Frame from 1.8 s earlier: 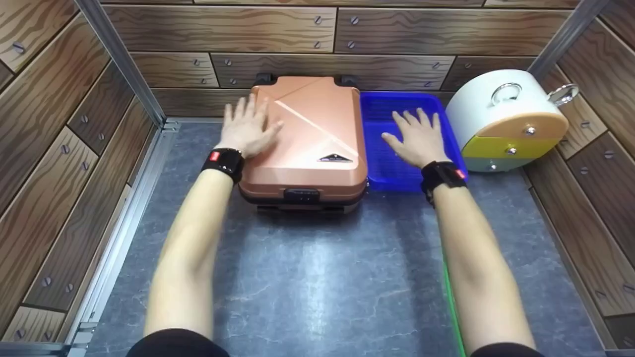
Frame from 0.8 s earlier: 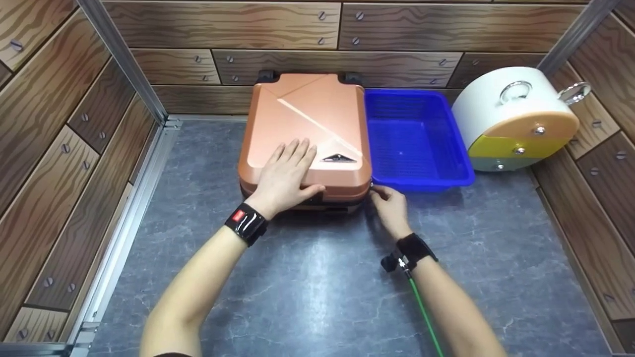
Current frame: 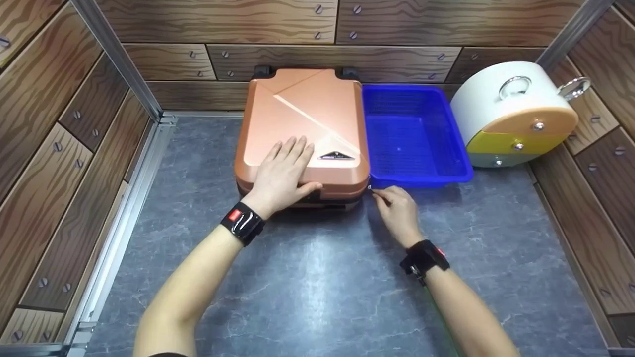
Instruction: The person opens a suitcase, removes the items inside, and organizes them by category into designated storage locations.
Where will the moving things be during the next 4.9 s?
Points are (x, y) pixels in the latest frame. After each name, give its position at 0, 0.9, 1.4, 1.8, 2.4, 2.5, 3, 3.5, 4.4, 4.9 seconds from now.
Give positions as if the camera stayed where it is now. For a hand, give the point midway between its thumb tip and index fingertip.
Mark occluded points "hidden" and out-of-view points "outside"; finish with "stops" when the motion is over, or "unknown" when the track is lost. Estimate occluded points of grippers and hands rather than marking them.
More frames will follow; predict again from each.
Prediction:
right hand: (381, 197) (360, 214) (358, 215) (360, 216) (355, 216) (349, 217) (314, 217) (281, 216) (337, 175) (335, 175)

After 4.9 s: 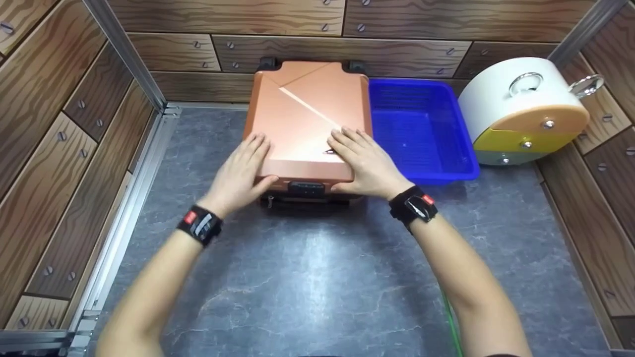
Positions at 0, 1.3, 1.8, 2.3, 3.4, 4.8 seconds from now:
rose-gold hard-shell suitcase: (309, 128) (308, 129) (308, 129) (308, 128) (307, 128) (298, 136)
left hand: (284, 165) (271, 205) (252, 199) (242, 178) (247, 143) (258, 151)

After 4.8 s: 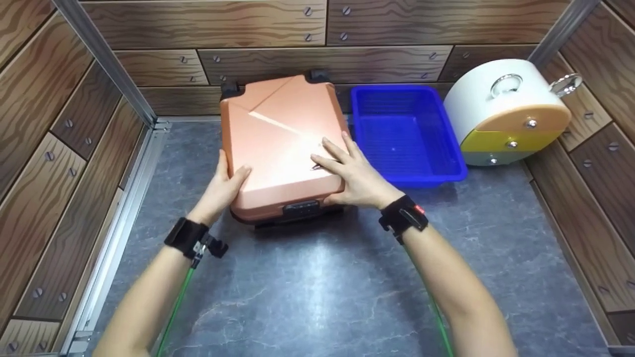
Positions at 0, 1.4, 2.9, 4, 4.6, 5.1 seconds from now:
rose-gold hard-shell suitcase: (285, 146) (272, 154) (272, 143) (281, 140) stops
left hand: (246, 162) (210, 131) (228, 152) (297, 212) (297, 210) (275, 209)
right hand: (327, 185) (341, 163) (315, 179) (337, 170) (334, 171) unknown

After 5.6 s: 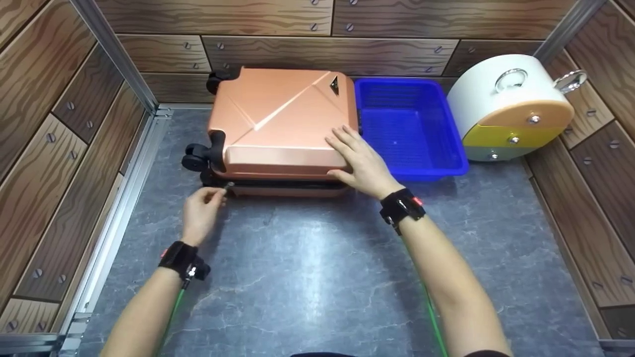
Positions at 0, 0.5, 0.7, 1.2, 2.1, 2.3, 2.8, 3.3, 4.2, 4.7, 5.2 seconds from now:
rose-gold hard-shell suitcase: (284, 129) (284, 129) (283, 129) (283, 129) (284, 129) (284, 129) (280, 130) (272, 135) (274, 136) stops
left hand: (237, 195) (212, 180) (211, 174) (201, 163) (269, 156) (270, 156) (274, 162) (287, 168) (227, 126) (225, 126) (229, 133)

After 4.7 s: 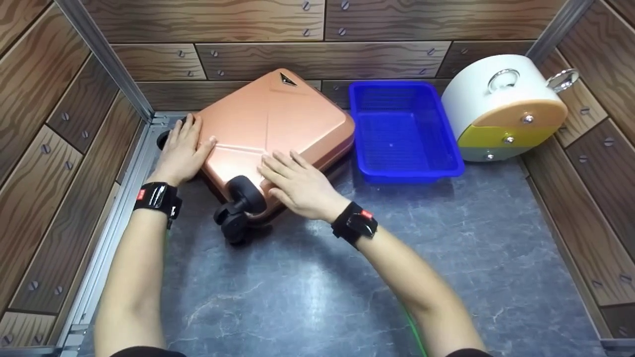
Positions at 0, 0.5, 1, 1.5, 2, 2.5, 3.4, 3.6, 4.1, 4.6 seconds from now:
rose-gold hard-shell suitcase: (270, 142) (272, 141) (277, 139) (286, 138) stops
left hand: (219, 133) (223, 140) (234, 157) (256, 161) (272, 161) (270, 159) (345, 214) (347, 213) (340, 213) (341, 214)
right hand: (275, 183) (289, 181) (316, 172) (340, 156) (351, 145) (350, 145) (331, 146) (327, 147) unknown

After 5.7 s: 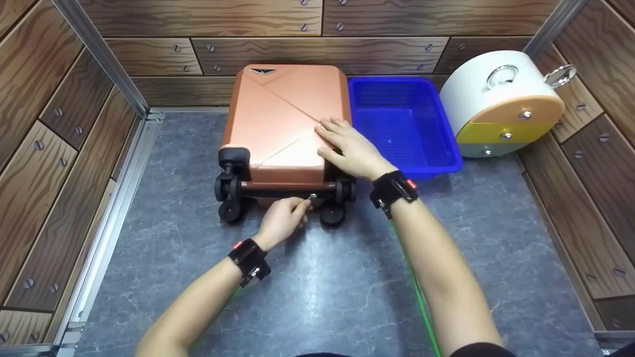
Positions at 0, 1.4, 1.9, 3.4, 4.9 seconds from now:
left hand: (320, 209) (254, 210) (238, 205) (229, 170) (268, 164)
right hand: (326, 144) (327, 145) (327, 145) (326, 147) (357, 147)

